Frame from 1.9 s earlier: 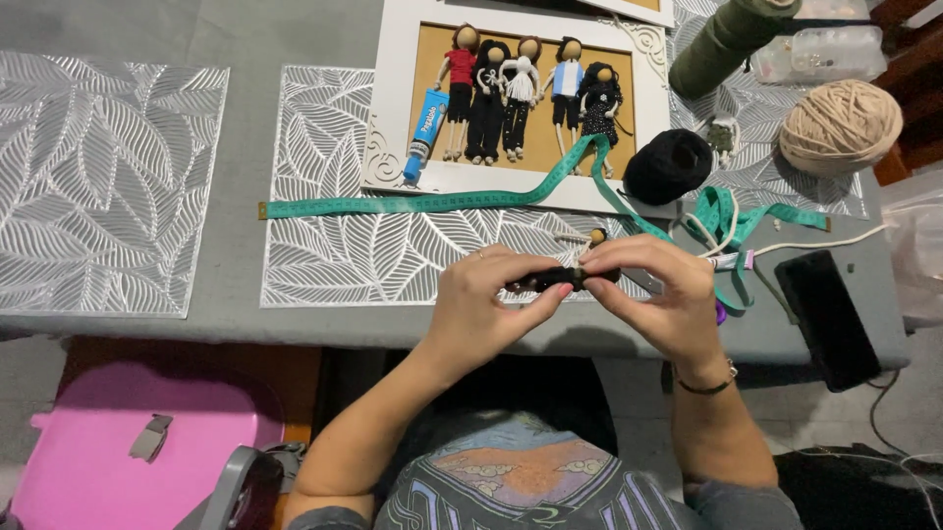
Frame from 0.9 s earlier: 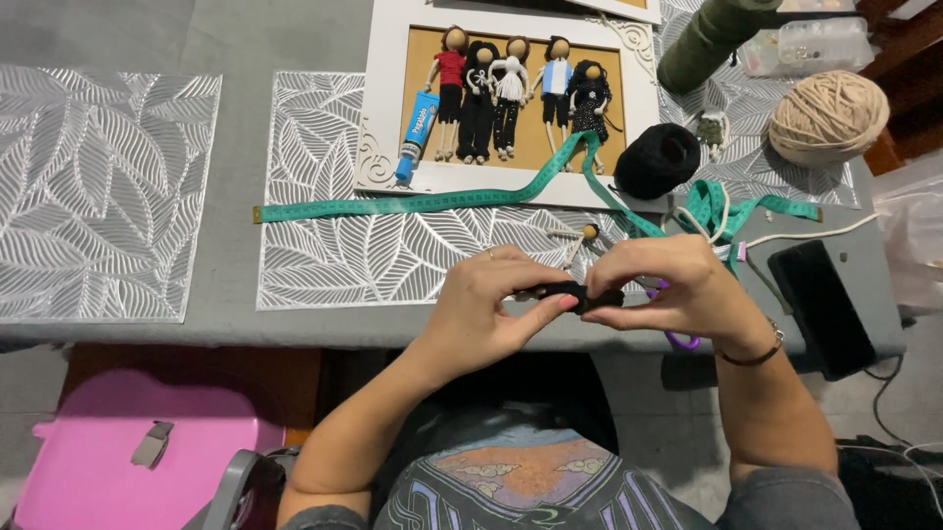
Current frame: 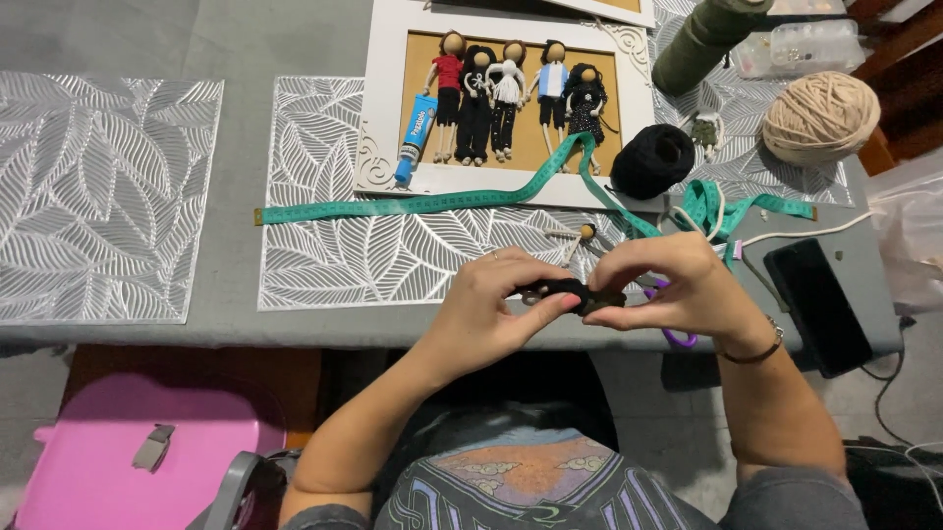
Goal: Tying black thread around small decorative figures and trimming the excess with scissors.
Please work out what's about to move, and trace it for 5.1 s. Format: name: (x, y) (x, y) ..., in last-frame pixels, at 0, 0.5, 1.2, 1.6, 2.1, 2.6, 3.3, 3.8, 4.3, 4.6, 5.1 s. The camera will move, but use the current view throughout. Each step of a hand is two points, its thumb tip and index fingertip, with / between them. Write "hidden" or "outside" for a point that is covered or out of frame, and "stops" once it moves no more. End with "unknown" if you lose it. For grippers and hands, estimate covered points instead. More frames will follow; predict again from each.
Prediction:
green and black macrame doll body: (578, 294) (577, 296) (577, 283) (573, 267) (565, 272) (564, 259) (564, 264) (568, 262) (570, 257) (571, 255) (570, 248)
left hand: (572, 302)/(575, 279) (571, 304)/(575, 278) (574, 291)/(578, 272) (565, 262)/(576, 247) (570, 253)/(575, 254) (553, 260)/(565, 246) (559, 272)/(567, 261) (555, 264)/(555, 247) (563, 261)/(557, 243) (564, 266)/(563, 238) (561, 257)/(566, 229)
right hand: (589, 318)/(591, 291) (591, 316)/(595, 279) (588, 305)/(591, 276) (602, 281)/(604, 241) (588, 276)/(586, 238) (587, 263)/(586, 222) (580, 269)/(580, 228) (588, 267)/(585, 229) (585, 264)/(588, 224) (588, 260)/(590, 220) (591, 252)/(593, 213)

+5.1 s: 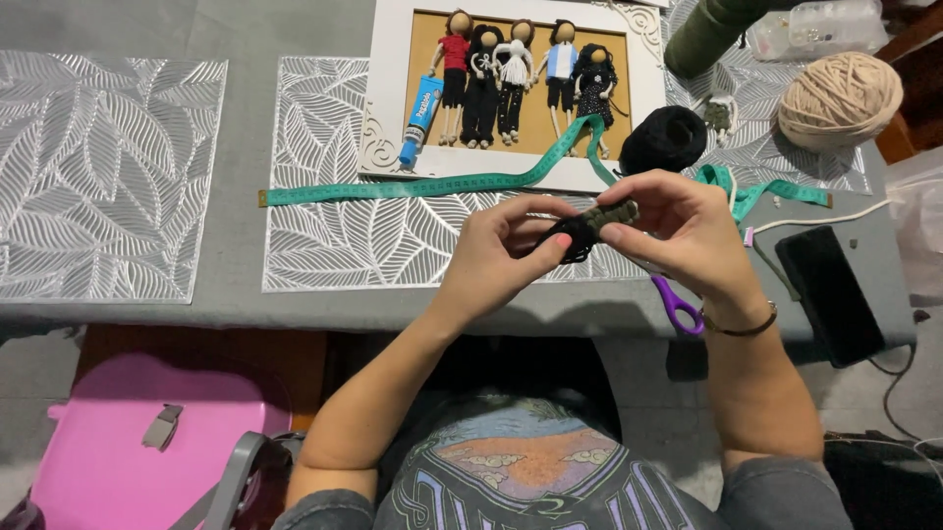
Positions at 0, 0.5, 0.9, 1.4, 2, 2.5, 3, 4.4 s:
green and black macrame doll body: (581, 231) (582, 226) (579, 223) (571, 224) (540, 238) (543, 243) (543, 242) (537, 250)
wooden bead doll head with cord arms: hidden hidden hidden hidden (597, 219) (593, 190) (580, 196) (557, 212)
left hand: (571, 239)/(577, 211) (588, 235)/(585, 208) (591, 241)/(585, 209) (533, 208)/(565, 213) (541, 236)/(565, 217) (541, 233)/(565, 218) (547, 234)/(574, 228) (542, 215)/(557, 212)
right hand: (601, 236)/(604, 196) (596, 236)/(601, 201) (596, 235)/(599, 197) (587, 218)/(597, 168) (591, 229)/(590, 211) (588, 206)/(591, 178) (583, 207)/(578, 181) (556, 225)/(566, 194)

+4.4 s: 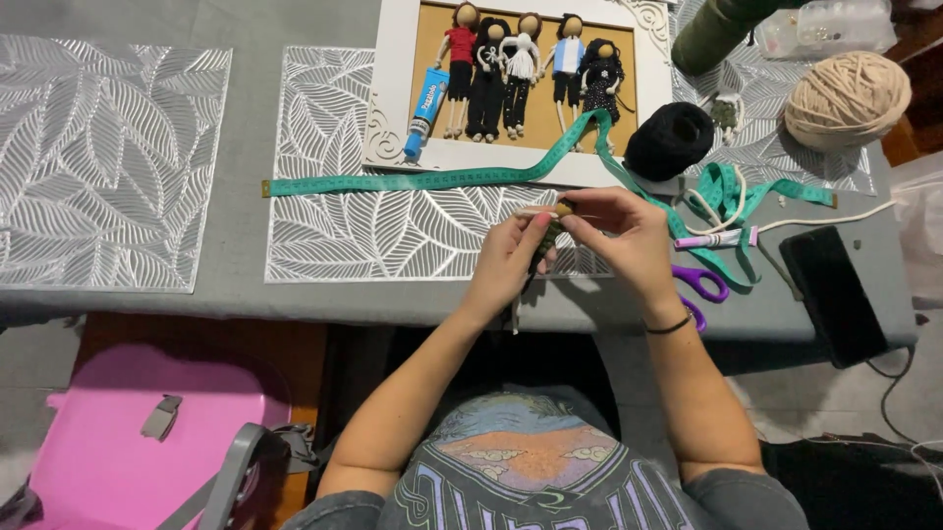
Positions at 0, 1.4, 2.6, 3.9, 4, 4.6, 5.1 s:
green and black macrame doll body: (541, 247) (534, 255) (488, 263) (470, 208) stops
wooden bead doll head with cord arms: (561, 209) (566, 211) (565, 223) (537, 158) stops
olive green cord spool: (719, 28) (719, 28) (719, 28) outside outside (527, 111) (523, 138)
left hand: (546, 212)/(561, 210) (512, 208)/(542, 196) (521, 216)/(521, 199) (521, 223)/(506, 186) (527, 202)/(511, 146) (539, 188)/(531, 89) (525, 198)/(526, 92)
right hand: (560, 223)/(570, 192) (559, 224)/(573, 193) (556, 235)/(565, 203) outside (748, 20)/outside (551, 146)/(559, 106) (544, 166)/(547, 144)

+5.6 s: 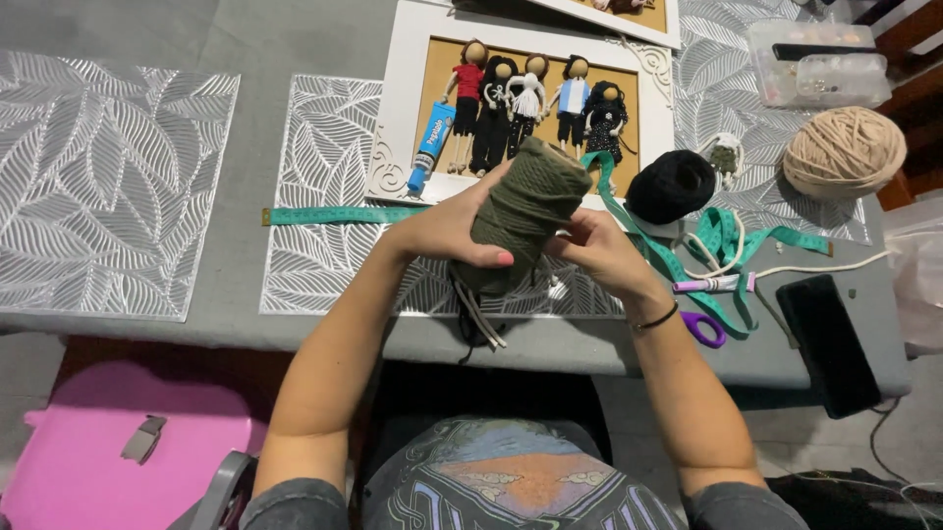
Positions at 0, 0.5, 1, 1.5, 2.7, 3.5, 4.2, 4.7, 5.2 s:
wooden bead doll head with cord arms: (534, 247) (534, 247) (534, 247) (534, 247) (534, 247) (534, 247) (594, 226) (561, 251) (561, 248)
olive green cord spool: (523, 215) (531, 219) (450, 144) (468, 146) stops
left hand: (522, 272)/(538, 159) (519, 279)/(519, 162) (478, 199)/(449, 105) (492, 198)/(456, 124) (526, 255)/(525, 250) (524, 266)/(527, 260) (514, 267)/(514, 248) (540, 262)/(545, 255) (551, 270)/(551, 254)
right hand: (532, 246)/(525, 221) (620, 135)/(611, 128) (708, 161)/(702, 155) (645, 235)/(651, 228) (547, 270)/(547, 262) (548, 270)/(549, 260) (577, 231)/(590, 212) (545, 252)/(551, 224) (541, 251)/(555, 222)

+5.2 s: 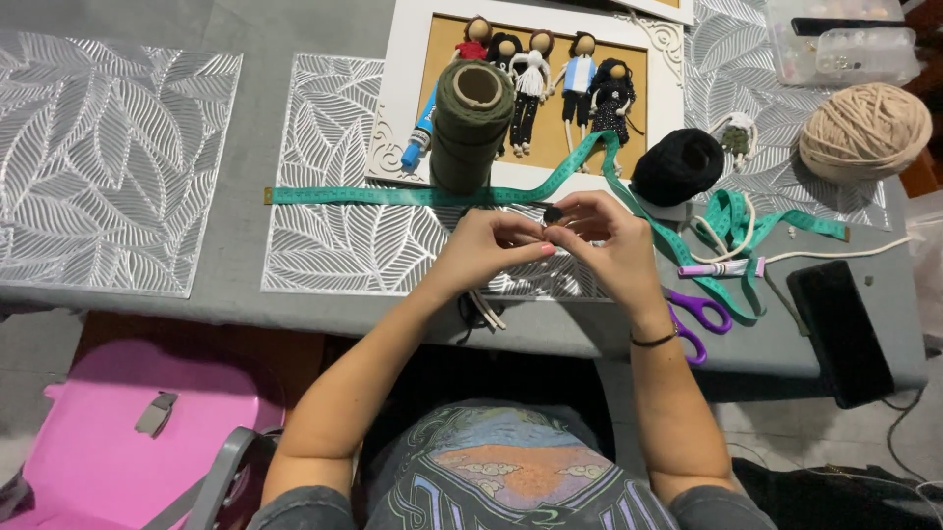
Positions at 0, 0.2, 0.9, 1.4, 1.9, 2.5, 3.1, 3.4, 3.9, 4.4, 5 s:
wooden bead doll head with cord arms: (553, 218) (553, 222) (556, 230) (553, 230) (555, 256) (552, 267) (553, 266) (559, 271) (571, 277) (583, 276) (583, 266)
left hand: (553, 251)/(553, 235) (545, 251)/(548, 238) (548, 250)/(553, 241) (550, 257)/(558, 248) (553, 259)/(558, 251) (545, 270)/(548, 257) (540, 268)/(546, 260) (542, 261)/(545, 253) (550, 264)/(562, 244) (558, 261)/(572, 250) (560, 255)/(567, 245)
right hand: (543, 232)/(557, 203) (552, 234)/(565, 203) (559, 255)/(562, 247) (560, 251)/(555, 253) (564, 255)/(559, 256) (554, 266)/(549, 260) (548, 260)/(547, 250) (556, 252)/(552, 246) (561, 253)/(556, 254) (570, 257)/(559, 270) (569, 266)/(553, 292)

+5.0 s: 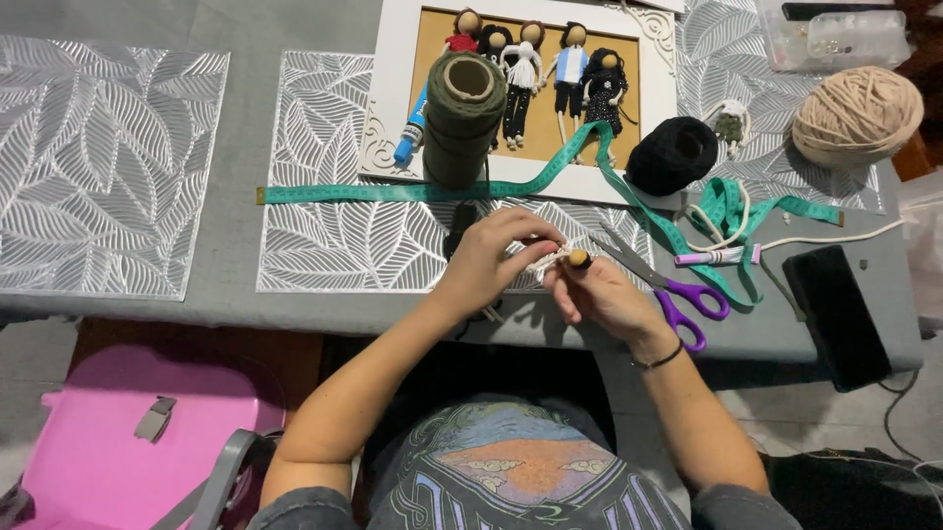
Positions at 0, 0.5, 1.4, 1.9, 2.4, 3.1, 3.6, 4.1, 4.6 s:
wooden bead doll head with cord arms: (578, 258) (557, 244) (558, 229) (570, 225) (573, 245) (572, 262) (573, 252) (572, 251) (565, 248)
left hand: (555, 248)/(562, 237) (553, 231)/(556, 225) (553, 228)/(557, 218) (555, 230)/(564, 219) (558, 238)/(562, 224) (556, 249)/(567, 245) (559, 247)/(564, 244) (552, 244)/(557, 242) (550, 242)/(555, 240)
right hand: (564, 258)/(549, 285) (549, 256)/(560, 241) (562, 228)/(558, 233) (574, 226)/(574, 232) (573, 225)/(592, 215) (568, 241)/(572, 230) (580, 230)/(567, 220) (556, 259)/(563, 237) (564, 250)/(564, 239)

